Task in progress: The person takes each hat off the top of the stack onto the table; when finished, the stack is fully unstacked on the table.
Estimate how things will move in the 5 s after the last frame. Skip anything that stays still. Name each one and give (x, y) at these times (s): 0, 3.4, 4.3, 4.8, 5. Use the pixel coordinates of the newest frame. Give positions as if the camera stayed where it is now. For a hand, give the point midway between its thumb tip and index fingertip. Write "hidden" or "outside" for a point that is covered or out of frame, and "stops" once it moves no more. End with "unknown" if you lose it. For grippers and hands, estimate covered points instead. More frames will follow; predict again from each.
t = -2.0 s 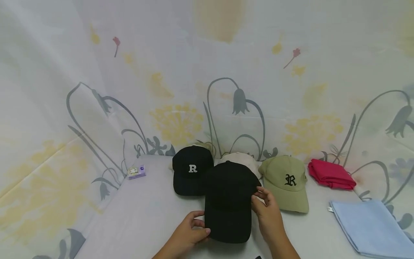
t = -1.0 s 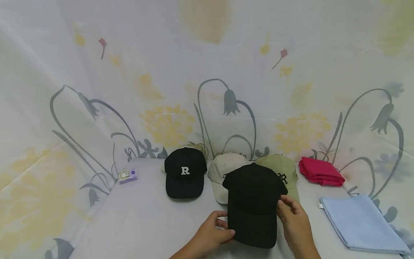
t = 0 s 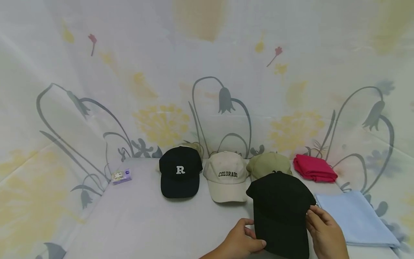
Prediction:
plain black baseball cap: (281, 212) (288, 221) (286, 215) stops
left hand: (261, 231) (270, 245) (233, 226) (208, 213) (198, 210)
right hand: (307, 203) (318, 215) (298, 200) (261, 192) (251, 193)

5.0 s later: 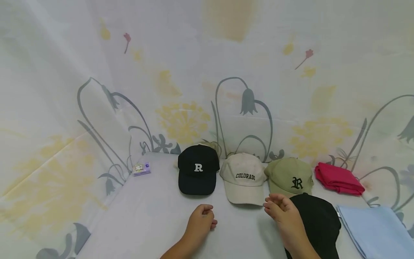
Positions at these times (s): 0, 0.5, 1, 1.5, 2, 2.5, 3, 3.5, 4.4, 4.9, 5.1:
navy cap with white R: (198, 170) (198, 170) (198, 170) (198, 170) (198, 171) (198, 170) (197, 171) (197, 172) (196, 179) (195, 184) (196, 186)
left hand: (214, 209) (196, 200) (182, 189) (181, 184) (182, 182) (181, 181) (183, 183) (183, 185) (181, 192) (181, 197) (180, 199)
right hand: (269, 197) (248, 194) (233, 187) (224, 179) (217, 172) (215, 171) (215, 172) (215, 172) (214, 176) (215, 181) (215, 183)

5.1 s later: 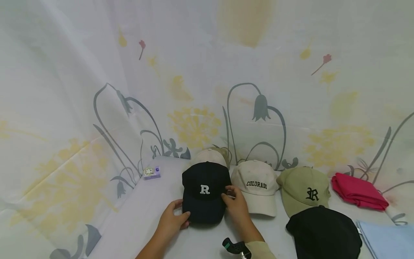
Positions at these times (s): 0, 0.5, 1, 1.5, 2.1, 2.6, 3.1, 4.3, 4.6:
navy cap with white R: (205, 192) (206, 197) (210, 200) (216, 205) (226, 212) (236, 214) (247, 217) (253, 224) (256, 224)
left hand: (189, 205) (190, 209) (194, 213) (198, 217) (206, 222) (215, 224) (225, 225) (233, 234) (235, 232)
right hand: (225, 190) (227, 194) (232, 197) (239, 201) (250, 207) (259, 209) (270, 213) (271, 222) (274, 225)

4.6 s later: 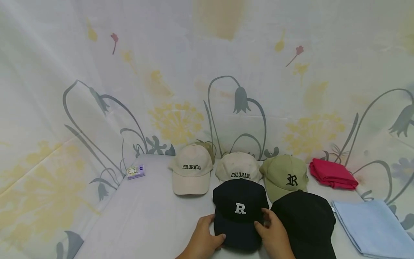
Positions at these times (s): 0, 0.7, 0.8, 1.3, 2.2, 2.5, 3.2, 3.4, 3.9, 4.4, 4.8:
cream COLORADO cap: (191, 169) (191, 169) (191, 169) (191, 169) (191, 169) (191, 169) (191, 169) (191, 169) (191, 169) (191, 169) (182, 168)
left hand: (222, 223) (226, 226) (227, 227) (226, 227) (220, 223) (207, 215) (176, 192) (175, 189) (175, 184) stops
right hand: (258, 213) (259, 213) (259, 213) (259, 214) (261, 211) (265, 205) (232, 190) (222, 185) (209, 173) (206, 168) (206, 172)

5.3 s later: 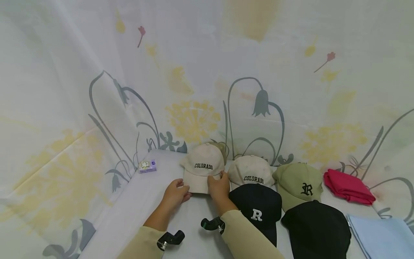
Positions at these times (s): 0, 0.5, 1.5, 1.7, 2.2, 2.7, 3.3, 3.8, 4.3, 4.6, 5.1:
cream COLORADO cap: (203, 168) (203, 169) (202, 174) (200, 175) (198, 181) (195, 188) (194, 197) (192, 204) (193, 208) (193, 208) (194, 212)
left hand: (188, 183) (191, 185) (188, 190) (186, 192) (183, 199) (180, 205) (178, 215) (177, 224) (178, 227) (178, 228) (177, 231)
right hand: (218, 173) (215, 174) (213, 179) (211, 180) (209, 187) (209, 194) (208, 203) (208, 211) (209, 214) (209, 216) (210, 219)

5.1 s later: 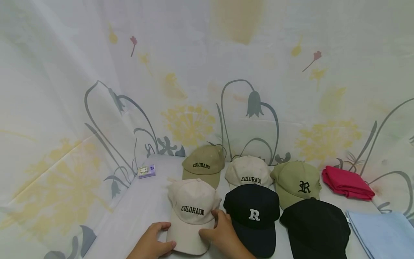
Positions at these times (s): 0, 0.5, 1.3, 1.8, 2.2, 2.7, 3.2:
left hand: (176, 233) (177, 234) (167, 217) (169, 180) (175, 164) (186, 159) unknown
right hand: (208, 220) (207, 219) (213, 206) (219, 177) (219, 164) (220, 160) unknown

